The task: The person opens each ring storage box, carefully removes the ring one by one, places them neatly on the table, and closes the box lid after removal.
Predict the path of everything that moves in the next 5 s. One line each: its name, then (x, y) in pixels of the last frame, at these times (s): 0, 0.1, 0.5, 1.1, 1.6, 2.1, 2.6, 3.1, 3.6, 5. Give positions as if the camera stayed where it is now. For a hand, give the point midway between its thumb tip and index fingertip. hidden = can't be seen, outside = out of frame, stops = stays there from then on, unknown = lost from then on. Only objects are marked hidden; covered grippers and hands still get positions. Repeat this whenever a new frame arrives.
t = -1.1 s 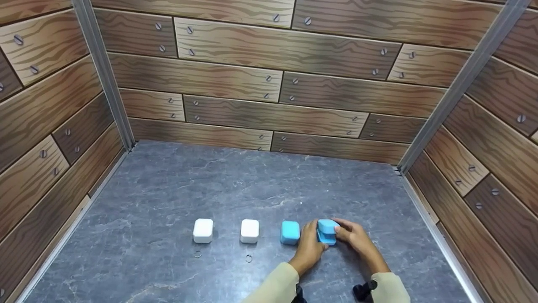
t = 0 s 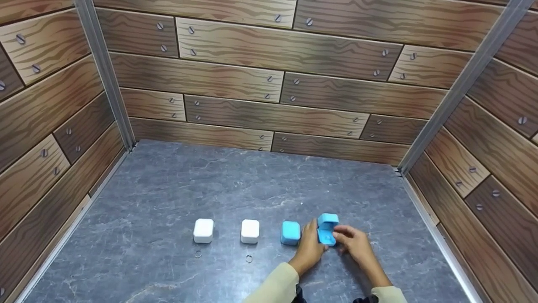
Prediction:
small silver ring: (328, 238) (328, 238) (329, 238) (328, 237) (330, 236) (333, 242) (331, 257) (331, 264) stops
right hand: (339, 232) (337, 234) (335, 237) (335, 237) (337, 235) (339, 242) (338, 255) (338, 262) (342, 249) (338, 217)

